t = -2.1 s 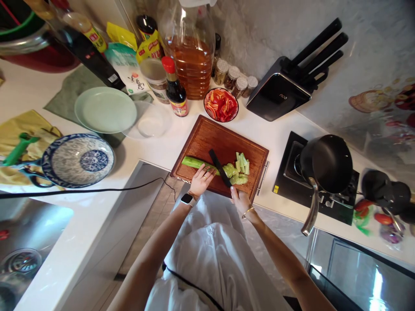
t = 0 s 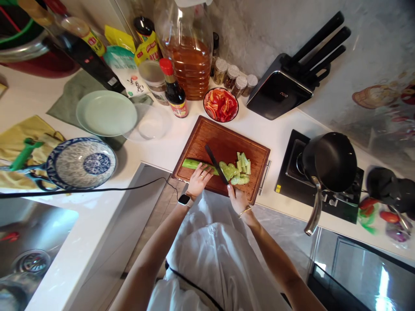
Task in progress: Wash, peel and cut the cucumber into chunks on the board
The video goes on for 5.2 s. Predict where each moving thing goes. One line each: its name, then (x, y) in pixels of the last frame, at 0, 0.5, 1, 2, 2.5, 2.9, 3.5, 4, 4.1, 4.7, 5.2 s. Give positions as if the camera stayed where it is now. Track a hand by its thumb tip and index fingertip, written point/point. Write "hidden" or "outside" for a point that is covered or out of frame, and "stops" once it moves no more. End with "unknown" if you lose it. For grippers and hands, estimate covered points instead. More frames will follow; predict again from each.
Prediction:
black kitchen knife: (218, 167) (220, 172) (219, 169) (218, 163) (217, 165) (217, 169) (222, 164) (232, 173) (234, 174) (235, 178) (233, 184)
left hand: (211, 177)/(215, 171) (210, 176)/(215, 172) (208, 176)/(215, 170) (207, 176)/(215, 171) (207, 176)/(215, 171) (206, 177)/(215, 173) (207, 175)/(212, 170) (237, 177)/(227, 174) (239, 177)/(228, 174) (245, 177)/(235, 172) (242, 159)/(237, 162)

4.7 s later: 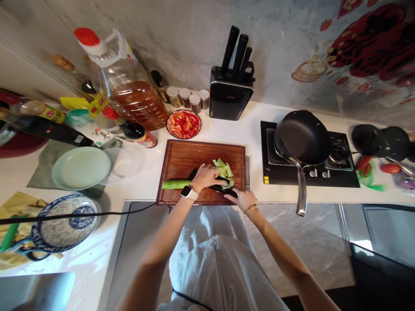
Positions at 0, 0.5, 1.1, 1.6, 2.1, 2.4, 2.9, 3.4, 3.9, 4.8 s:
black kitchen knife: (217, 185) (218, 191) (212, 194) (213, 189) (212, 192) (209, 190) (204, 184) stops
peeled cucumber: (178, 184) (178, 184) (182, 185) (187, 186) stops
left hand: (225, 181)/(215, 179) (214, 166)/(212, 170) (186, 187)/(177, 183) (196, 187)/(186, 185) stops
right hand: (225, 196)/(233, 192) (230, 204)/(236, 203) (216, 202)/(218, 208) (223, 203)/(227, 209) (225, 206)/(227, 211) (218, 200)/(222, 206) (219, 197)/(222, 206) (220, 199)/(224, 208) (213, 195)/(218, 202) (216, 198)/(219, 207)

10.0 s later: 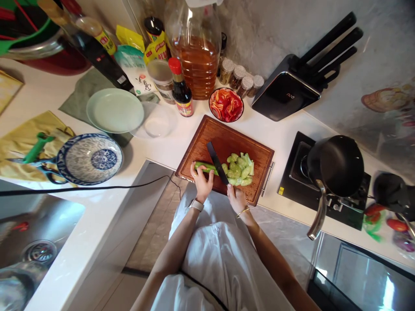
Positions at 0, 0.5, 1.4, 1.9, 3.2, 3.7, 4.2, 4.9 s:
black kitchen knife: (219, 165) (215, 163) (213, 162) (218, 163) (215, 164) (211, 161) (215, 163) (211, 160)
right hand: (230, 184)/(227, 197) (225, 181)/(222, 190) (223, 180)/(222, 189) (229, 182)/(227, 194) (227, 182)/(225, 196) (223, 180)/(222, 193) (227, 182)/(225, 194) (222, 176)/(220, 188)

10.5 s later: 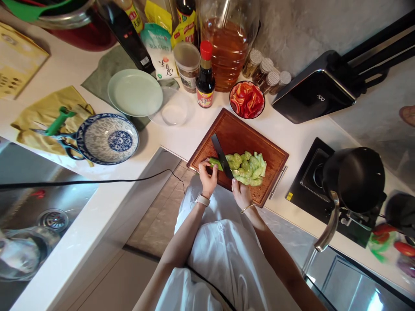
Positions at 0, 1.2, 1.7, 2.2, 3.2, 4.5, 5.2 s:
black kitchen knife: (223, 159) (220, 159) (216, 156) (220, 159) (221, 159) (222, 158) (215, 157)
right hand: (234, 179)/(230, 189) (232, 179)/(228, 191) (227, 175)/(224, 182) (231, 179)/(228, 190) (231, 180)/(229, 189) (232, 179)/(229, 190) (226, 177)/(222, 184)

